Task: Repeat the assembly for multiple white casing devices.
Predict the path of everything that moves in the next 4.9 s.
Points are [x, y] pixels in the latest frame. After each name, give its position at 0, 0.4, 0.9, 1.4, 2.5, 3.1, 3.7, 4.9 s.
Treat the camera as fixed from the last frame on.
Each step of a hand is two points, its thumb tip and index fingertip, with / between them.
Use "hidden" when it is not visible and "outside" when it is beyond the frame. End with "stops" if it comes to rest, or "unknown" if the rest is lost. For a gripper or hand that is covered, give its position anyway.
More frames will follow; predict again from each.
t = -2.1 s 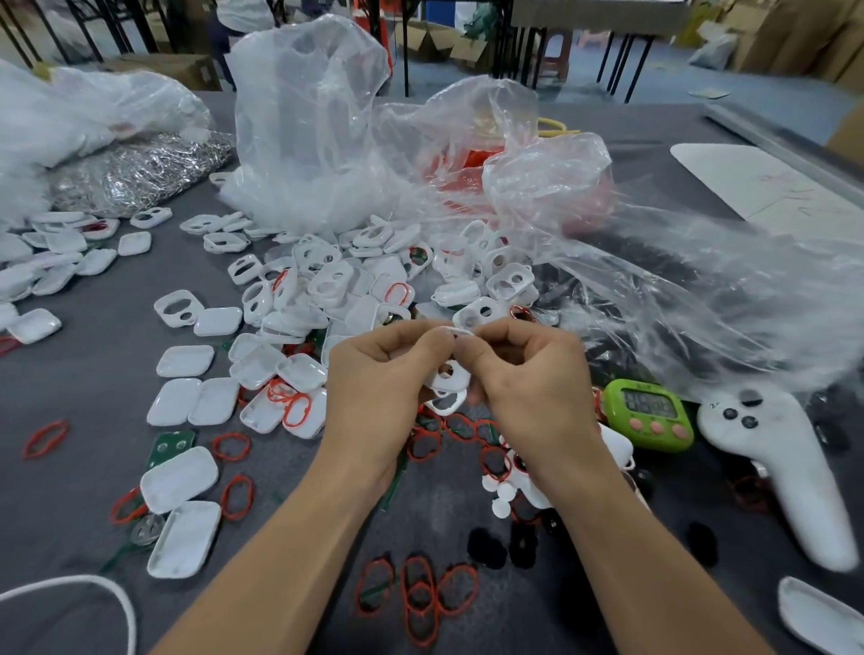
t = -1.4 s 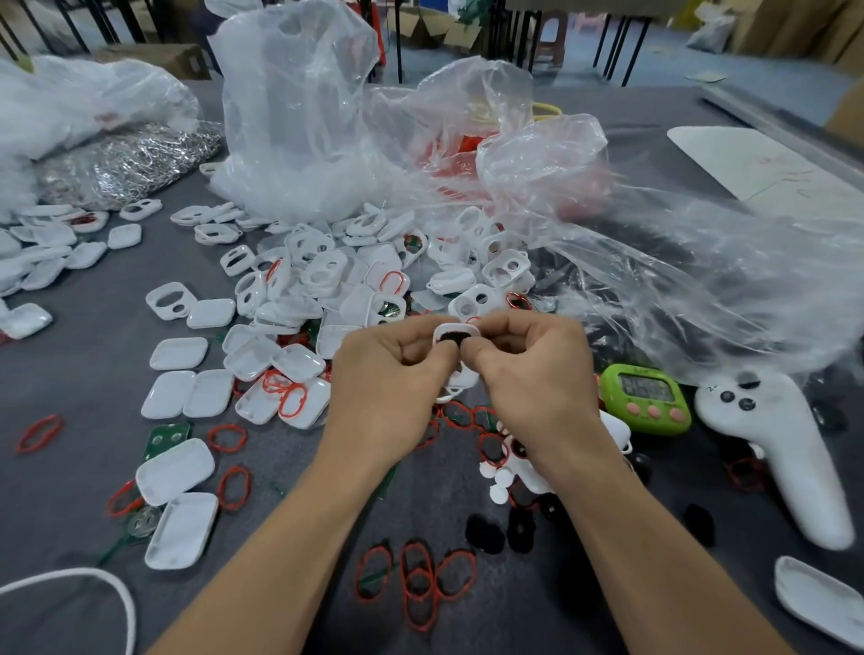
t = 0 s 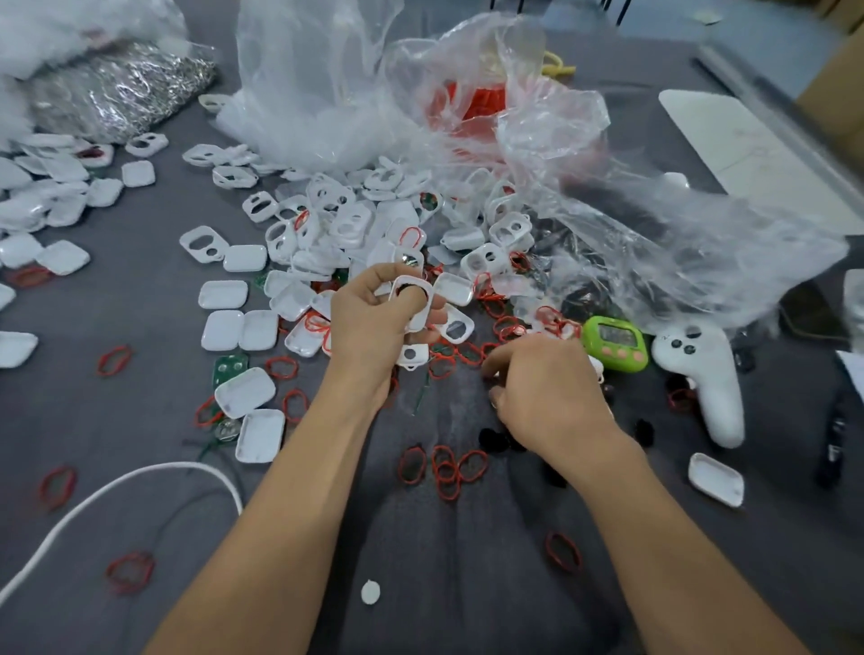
white casing front shell with black insert: [412, 303] [382, 309] [384, 314] [391, 316] [456, 331] [451, 332] [441, 341] [463, 335]
small white round button: [519, 377] [519, 377] [519, 377] [449, 367] [497, 311] [481, 315] [466, 320] hidden
left hand: [420, 299]/[422, 280] [394, 304]/[392, 284] [394, 311]/[396, 288] [395, 308]/[389, 290] [471, 360]/[465, 312] [464, 376]/[471, 312] [441, 391]/[448, 322] [475, 360]/[478, 313]
right hand: [492, 385]/[481, 379] [502, 365]/[500, 356] [476, 380]/[479, 390] [457, 384]/[454, 386] [481, 342]/[478, 326] [464, 335]/[453, 315] [511, 335]/[500, 302] [466, 346]/[467, 323]

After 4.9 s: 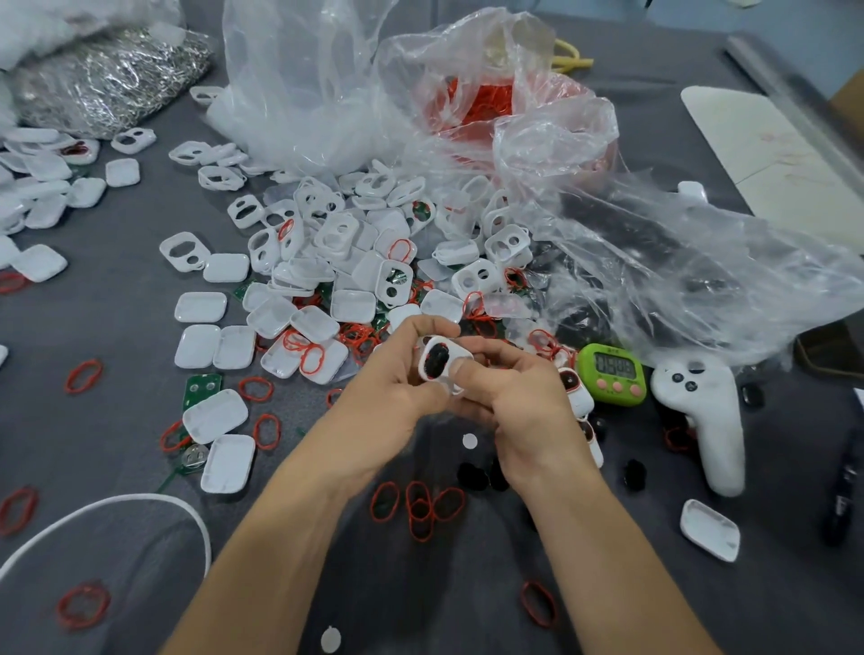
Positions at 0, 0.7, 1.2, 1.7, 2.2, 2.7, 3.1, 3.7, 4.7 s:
white casing front shell with black insert: [444, 363] [456, 375] [470, 358] [461, 352] [401, 313] [407, 316] [418, 325] [434, 334] [429, 330]
translucent silicone pad: [506, 305] [506, 305] [506, 305] [506, 305] hidden hidden hidden [463, 308] [441, 307]
left hand: [455, 392]/[461, 341] [452, 354]/[472, 362] [470, 356]/[487, 328] [461, 360]/[473, 330] [387, 302]/[423, 300] [397, 304]/[426, 291] [407, 311]/[436, 305] [418, 318]/[452, 308] [444, 362]/[452, 287]
right hand: [448, 373]/[449, 352] [468, 369]/[465, 366] [479, 369]/[476, 354] [452, 357]/[455, 357] [479, 274]/[465, 273] [440, 281]/[430, 278] [452, 252]/[440, 247] [470, 292]/[478, 292] [458, 314]/[469, 316]

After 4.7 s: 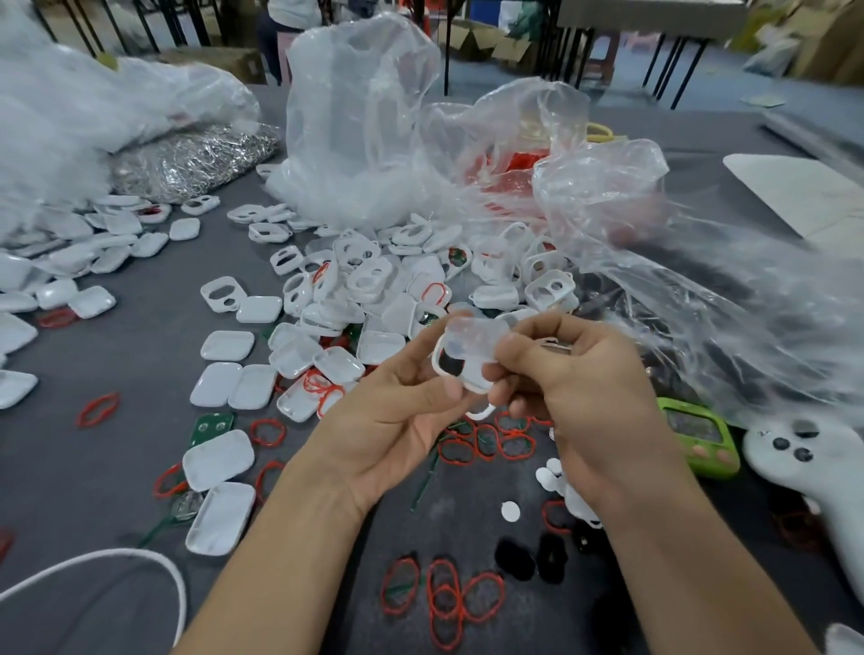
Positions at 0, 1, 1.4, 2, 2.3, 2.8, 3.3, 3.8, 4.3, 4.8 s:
white casing front shell with black insert: [462, 362] [472, 370] [459, 364] [464, 366] [468, 364] [463, 371] [464, 376] [465, 371] [476, 354] [430, 331]
translucent silicone pad: [477, 346] [472, 368] [458, 361] [462, 363] [468, 364] [463, 369] [464, 375] [465, 367] [476, 353] [430, 331]
left hand: [478, 396]/[489, 320] [474, 405]/[491, 334] [470, 398]/[483, 324] [478, 401]/[487, 326] [471, 395]/[486, 325] [469, 360]/[458, 355] [452, 360]/[452, 357] [468, 354]/[465, 338] [468, 344]/[494, 328] [412, 320]/[446, 299]
right hand: [495, 349]/[508, 350] [491, 350]/[502, 349] [467, 367]/[445, 345] [466, 379]/[441, 363] [498, 344]/[496, 321] [477, 357]/[482, 362] [478, 357]/[479, 364] [475, 365]/[474, 376] [479, 366]/[477, 370] [546, 330]/[536, 347]

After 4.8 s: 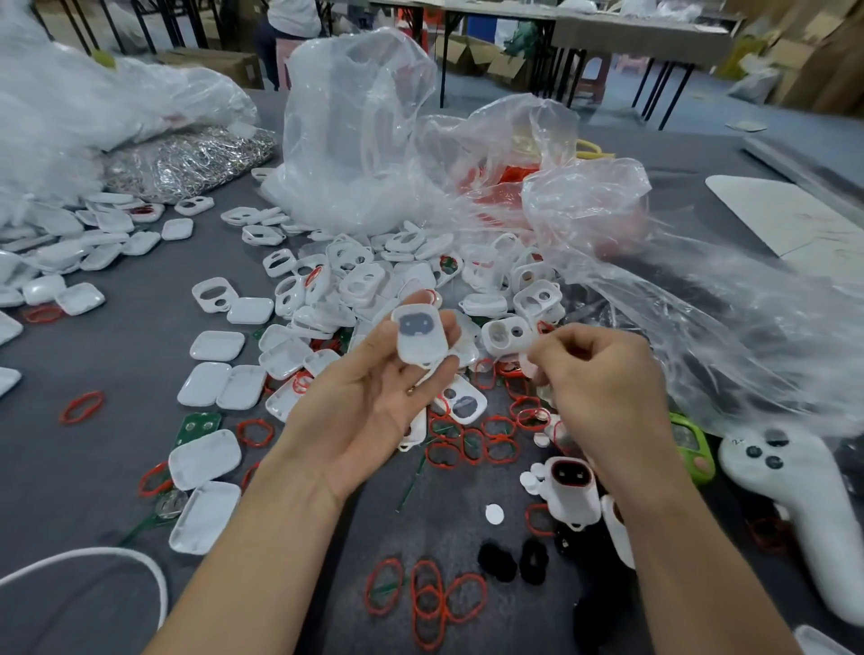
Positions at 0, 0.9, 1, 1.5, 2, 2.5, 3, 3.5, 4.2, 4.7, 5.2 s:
white casing front shell with black insert: [420, 335] [354, 320] [357, 321] [360, 321] [408, 335] [418, 341] [441, 367] [446, 373] stops
translucent silicone pad: [420, 335] [354, 320] [357, 321] [360, 321] [408, 335] [418, 341] [440, 367] hidden hidden hidden hidden
green circuit board with coin battery: hidden [419, 332] [419, 332] [419, 328] [478, 342] [490, 348] [458, 354] [447, 370] stops
left hand: [402, 325]/[436, 304] [339, 313]/[370, 290] [341, 312]/[370, 288] [347, 313]/[375, 288] [394, 327]/[416, 296] [404, 329]/[432, 299] [429, 352]/[460, 330] [432, 356]/[470, 341] stops
right hand: [532, 338]/[522, 354] [496, 317]/[464, 301] [482, 312]/[457, 303] [432, 349]/[447, 332] [489, 341]/[492, 327] [491, 348]/[500, 344] [464, 351]/[471, 336] [470, 345]/[462, 342] [476, 343]/[465, 336] [458, 352]/[447, 339] [474, 342]/[467, 322]

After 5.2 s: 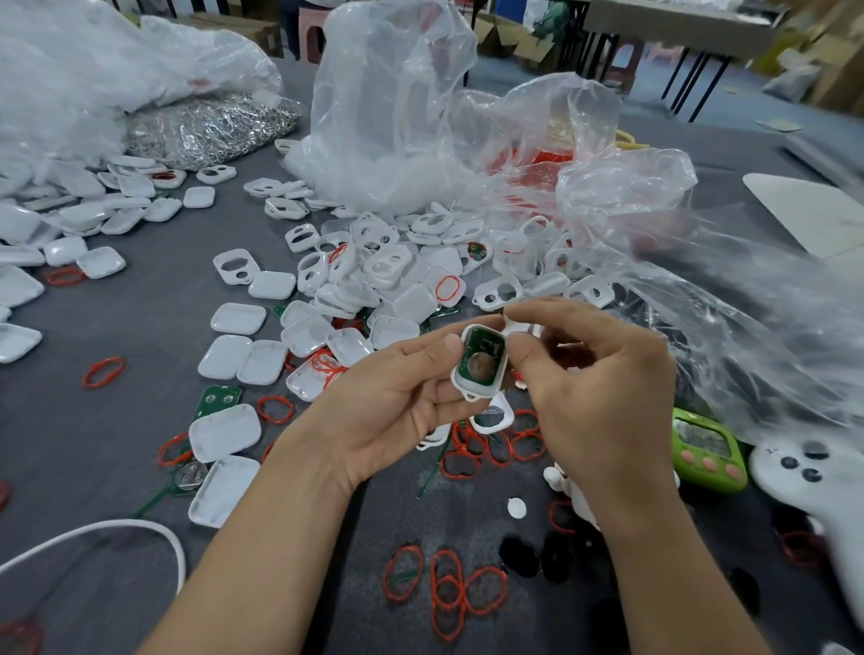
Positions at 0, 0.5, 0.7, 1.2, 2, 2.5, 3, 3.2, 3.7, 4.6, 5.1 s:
white casing front shell with black insert: [481, 362] [478, 368] [478, 369] [475, 374] [476, 372] [472, 370] [472, 372] [479, 374] [477, 374] [432, 341] [385, 324]
green circuit board with coin battery: [482, 358] [478, 362] [478, 364] [476, 368] [478, 363] [474, 361] [473, 367] [479, 369] [477, 367] [432, 339] [384, 321]
left hand: [463, 342]/[500, 328] [470, 368]/[504, 336] [471, 372]/[505, 344] [470, 376]/[511, 347] [475, 366]/[505, 339] [471, 368]/[496, 341] [472, 365]/[497, 345] [475, 369]/[501, 342] [473, 368]/[495, 340] [425, 339]/[448, 314] [380, 316]/[388, 294]
right hand: [510, 331]/[505, 310] [489, 342]/[482, 326] [486, 346]/[474, 328] [488, 352]/[481, 330] [477, 378]/[470, 343] [468, 374]/[470, 336] [483, 354]/[472, 333] [490, 347]/[481, 329] [489, 349]/[474, 333] [528, 303]/[492, 282] [436, 288]/[431, 286]

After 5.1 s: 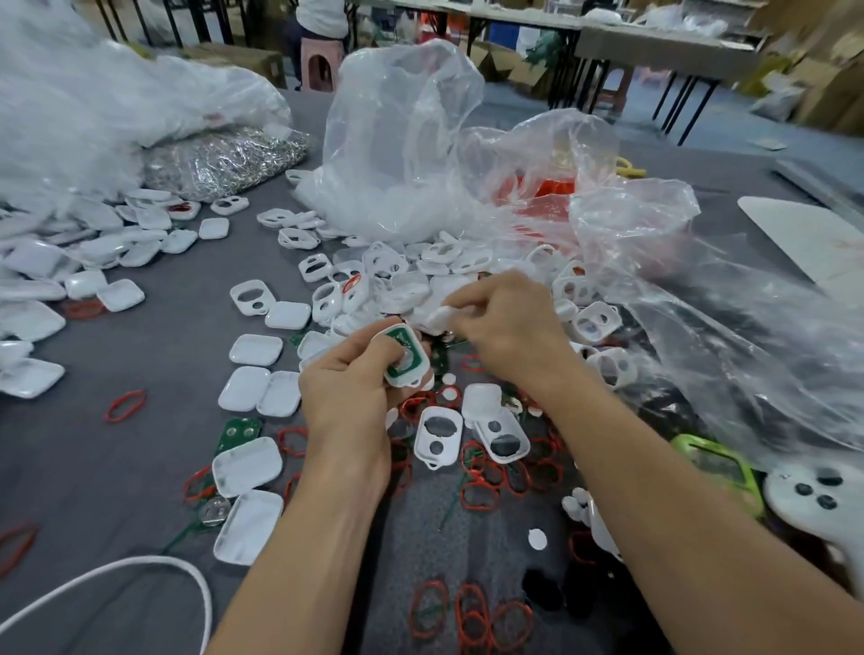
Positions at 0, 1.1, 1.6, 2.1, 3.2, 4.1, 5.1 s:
white casing front shell with black insert: [404, 355] [470, 388] [491, 396] [503, 394] [502, 397] [497, 388] [500, 371]
green circuit board with coin battery: [402, 352] [470, 385] hidden hidden hidden hidden [499, 370]
white casing back cover: [440, 319] [498, 380] [493, 392] [503, 391] [502, 392] [498, 383] [572, 349]
left hand: [398, 347]/[406, 327] [470, 378]/[483, 353] [477, 370]/[497, 355] [496, 377]/[525, 356] [492, 372]/[499, 361] [477, 383]/[483, 360] [498, 383]/[508, 345]
right hand: [450, 318]/[445, 316] [508, 382]/[498, 377] [508, 375]/[500, 357] [504, 386]/[511, 377] [500, 380]/[514, 387] [493, 390]/[487, 388] [590, 343]/[572, 334]

